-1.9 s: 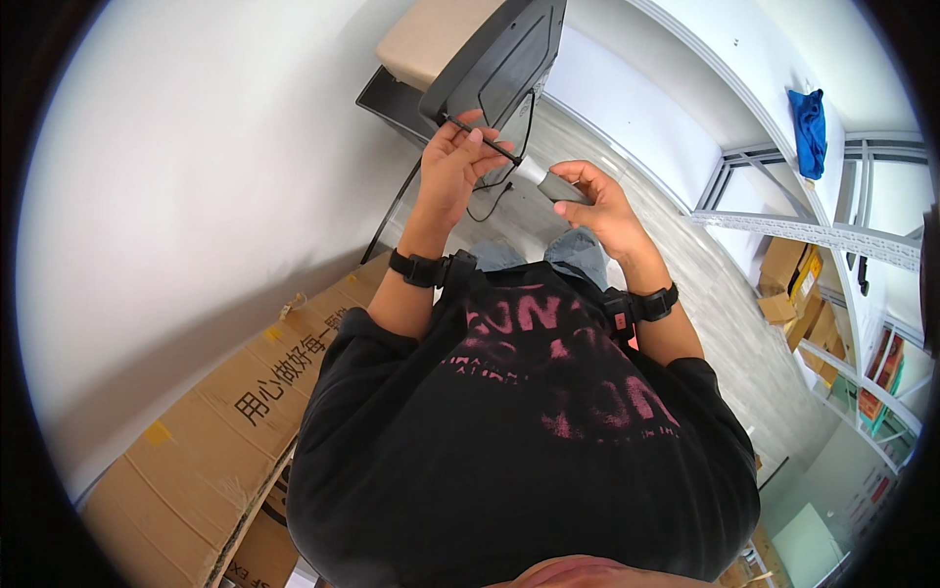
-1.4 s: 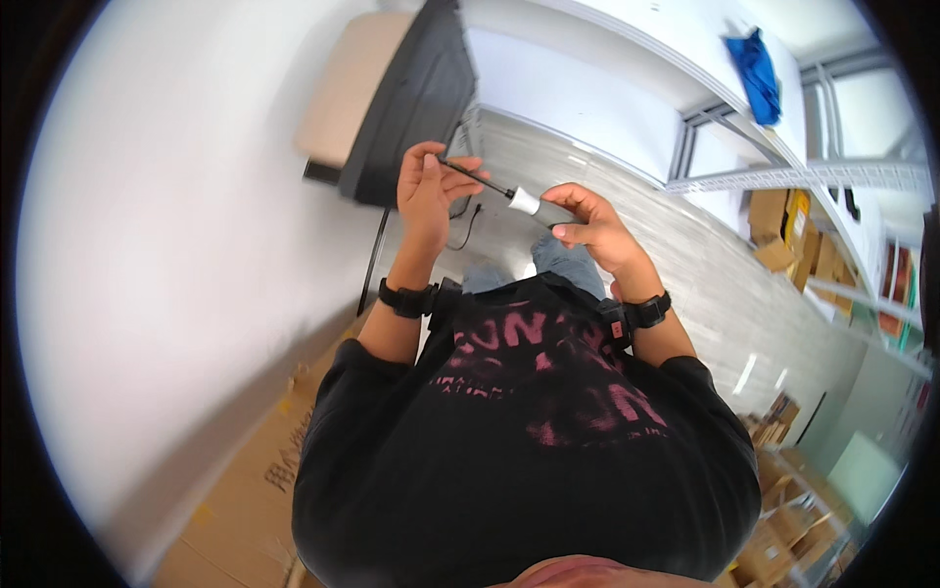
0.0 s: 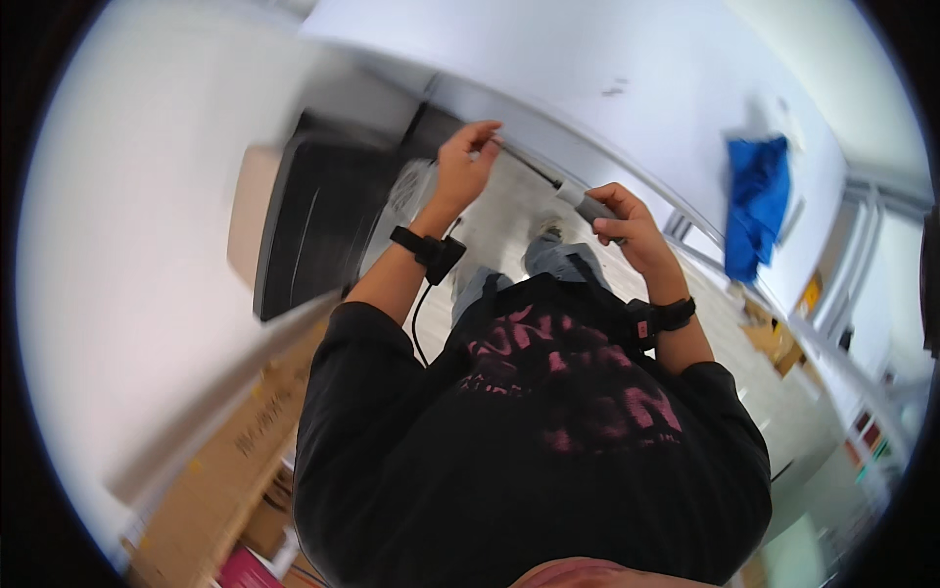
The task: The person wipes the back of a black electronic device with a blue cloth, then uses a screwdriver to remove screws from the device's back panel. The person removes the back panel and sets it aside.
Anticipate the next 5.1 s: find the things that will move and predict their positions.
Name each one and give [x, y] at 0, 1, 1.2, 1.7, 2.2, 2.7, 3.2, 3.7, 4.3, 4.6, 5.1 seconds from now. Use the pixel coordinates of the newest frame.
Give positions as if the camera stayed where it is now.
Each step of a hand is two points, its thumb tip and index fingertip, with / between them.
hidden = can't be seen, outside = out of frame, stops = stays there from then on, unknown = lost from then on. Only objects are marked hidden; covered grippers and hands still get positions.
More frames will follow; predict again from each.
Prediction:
gray-handled screwdriver: [571, 194] [377, 299] stops
left hand: [499, 142]/[500, 128] [334, 279]/[339, 268] unknown
right hand: [597, 224]/[590, 198] [395, 312]/[392, 307] [395, 311]/[391, 309] [398, 309]/[393, 311] [397, 307]/[392, 312] [394, 313]/[392, 308] [390, 319]/[389, 302] [390, 322]/[390, 303] [395, 320]/[394, 301] [392, 317]/[390, 300] [393, 307]/[388, 303]

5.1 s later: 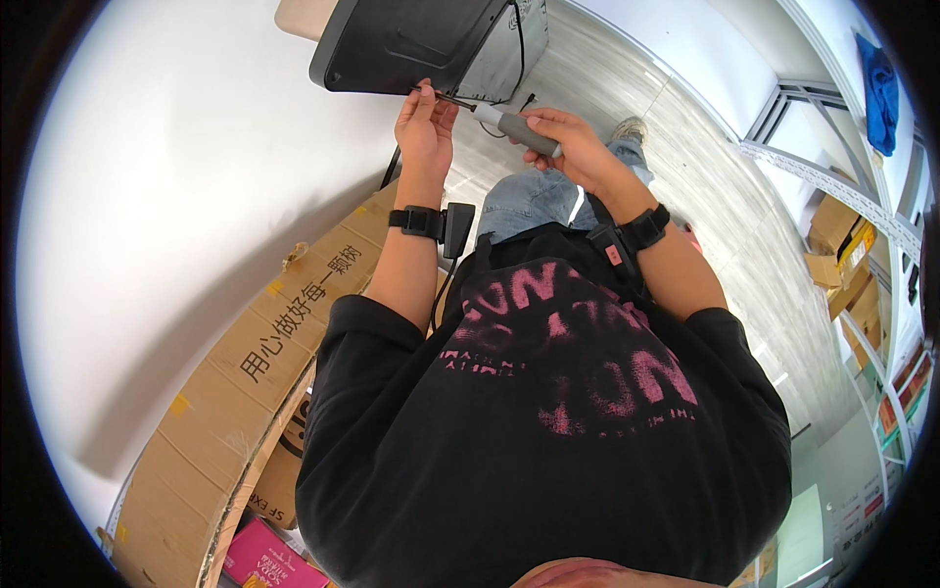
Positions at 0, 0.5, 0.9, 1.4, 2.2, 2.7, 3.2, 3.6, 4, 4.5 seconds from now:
gray-handled screwdriver: [491, 115] [487, 109] [485, 116] [484, 115] [485, 118] [487, 115] [489, 116] [504, 118] [607, 114] [778, 78]
small metal screw: hidden hidden hidden hidden [410, 88] [410, 88] [410, 88] [414, 86] [515, 50] outside
left hand: [424, 88]/[427, 83] [421, 87]/[424, 83] [423, 91]/[426, 82] [428, 89]/[432, 83] [428, 88]/[432, 76] [429, 89]/[432, 75] [430, 92]/[431, 75] [435, 93]/[437, 76] [502, 41]/[519, 42] outside
right hand: [532, 118]/[516, 120] [522, 129]/[514, 111] [522, 131]/[510, 114] [515, 141]/[512, 116] [512, 147]/[506, 117] [516, 145]/[509, 110] [518, 133]/[512, 118] [536, 135]/[527, 120] [637, 140]/[627, 120] [789, 111]/[781, 94]

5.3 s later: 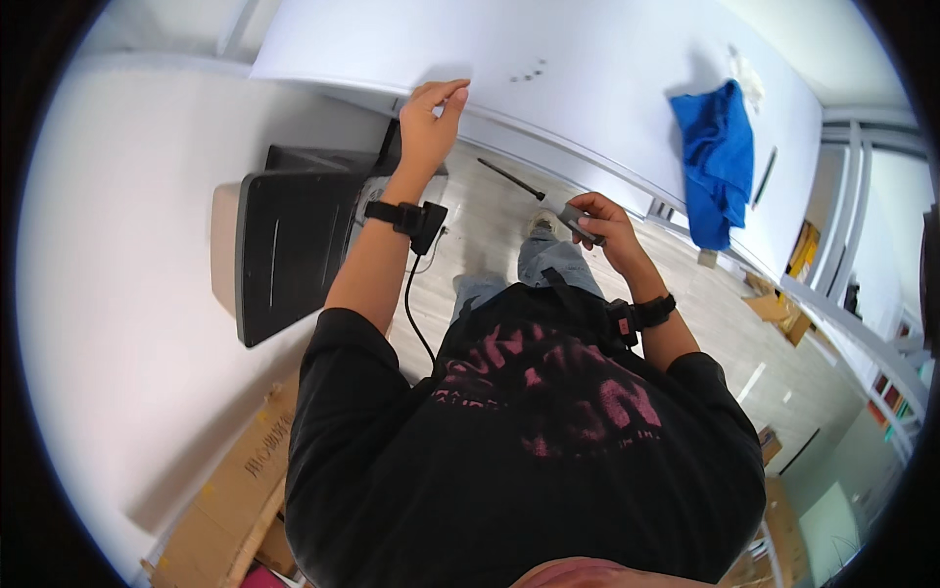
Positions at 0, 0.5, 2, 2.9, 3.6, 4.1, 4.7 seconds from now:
gray-handled screwdriver: [555, 206] [447, 223] [380, 201] [374, 193] [376, 192] [378, 196] [379, 200]
left hand: [465, 93]/[464, 85] [381, 211]/[396, 202] [327, 182]/[336, 169] [330, 178]/[340, 173] [333, 179]/[341, 170] [336, 176]/[346, 168] [341, 180]/[349, 168]
right hand: [581, 222]/[572, 207] [470, 233]/[463, 222] [410, 200]/[399, 203] [399, 213]/[397, 184] [402, 221]/[408, 188] stops

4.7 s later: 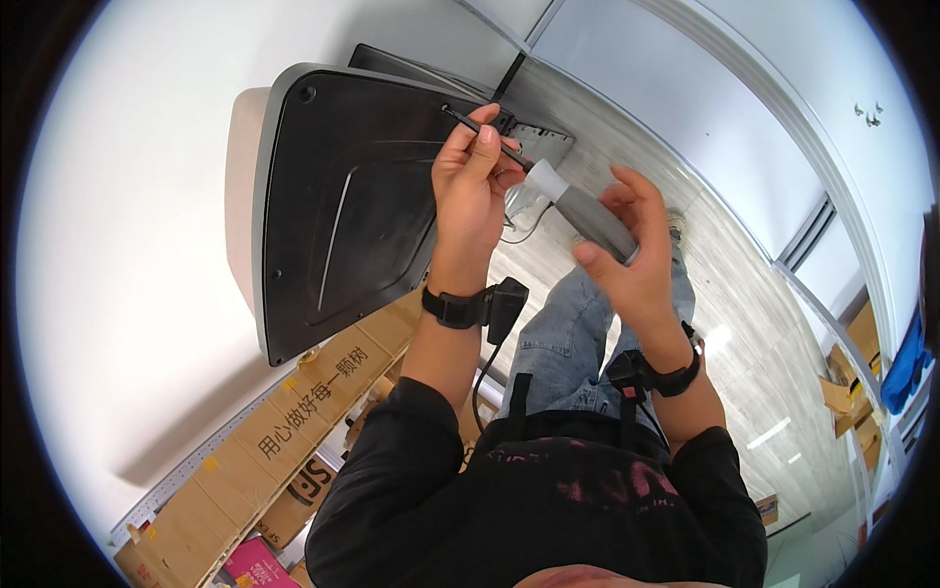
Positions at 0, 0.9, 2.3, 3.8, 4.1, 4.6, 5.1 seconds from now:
gray-handled screwdriver: [548, 181] [545, 187] [652, 222] [770, 253] [622, 264] [500, 316] [521, 274]
small metal screw: [445, 107] [445, 107] [559, 106] hidden hidden hidden hidden
left hand: [482, 126]/[495, 108] [485, 126]/[481, 105] [543, 107]/[568, 104] [752, 119]/[763, 97] [514, 222]/[523, 206] [441, 285]/[450, 274] [466, 233]/[471, 221]
right hand: [585, 232]/[612, 170] [573, 243]/[581, 184] [652, 275]/[666, 229] [762, 297]/[775, 257] [637, 305]/[640, 261] [526, 337]/[524, 313] [545, 302]/[546, 282]

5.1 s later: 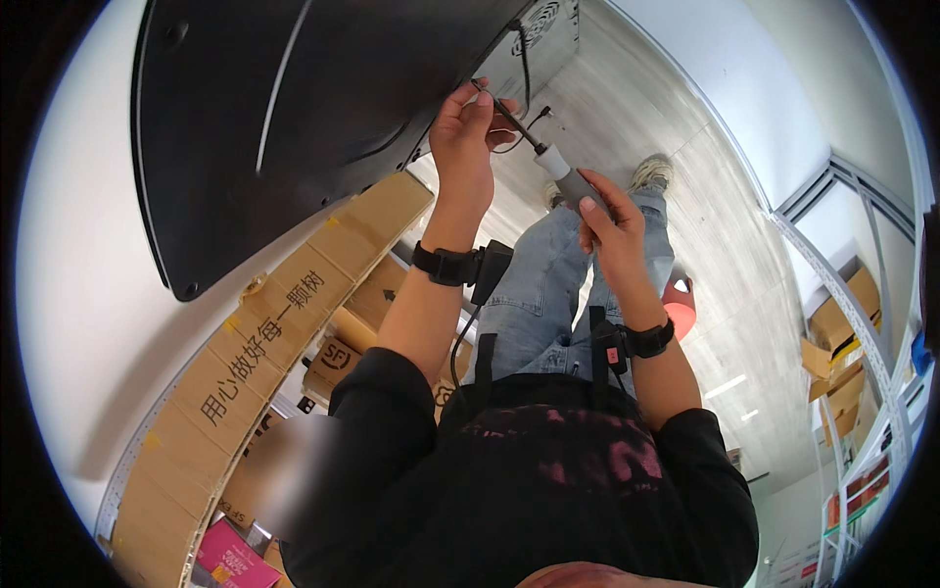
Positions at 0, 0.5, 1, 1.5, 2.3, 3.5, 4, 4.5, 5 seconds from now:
gray-handled screwdriver: [554, 162] [628, 63] [639, 48] [646, 43] [637, 47] [630, 53] [630, 51] [635, 45] [635, 44]
left hand: [484, 99]/[488, 88] outside outside outside outside outside stops
right hand: [583, 201]/[579, 178] [663, 112]/[653, 98] [689, 85]/[670, 80] [711, 74]/[679, 76] [673, 88]/[674, 60] [683, 85]/[664, 67] [683, 83]/[655, 76] [691, 75]/[662, 70] [674, 90]/[669, 61]

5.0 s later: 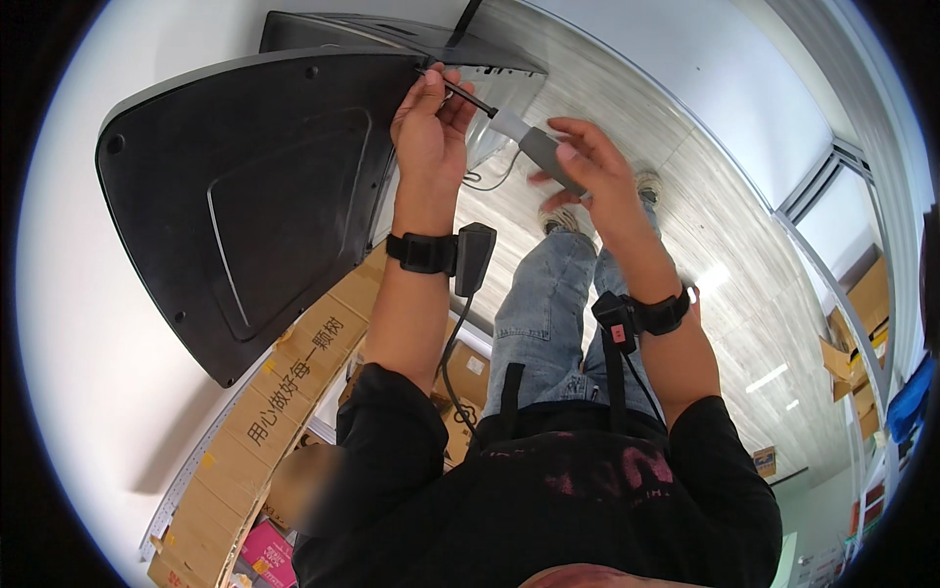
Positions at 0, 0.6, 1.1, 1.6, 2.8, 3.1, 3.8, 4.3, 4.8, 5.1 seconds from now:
right hand: [549, 170]/[551, 131] [543, 180]/[542, 134] [535, 176]/[538, 145] [537, 183]/[545, 140] [541, 168]/[535, 142] [539, 174]/[546, 132] [539, 172]/[546, 130] [533, 177]/[540, 132] [536, 168]/[536, 135] [544, 171]/[543, 140]

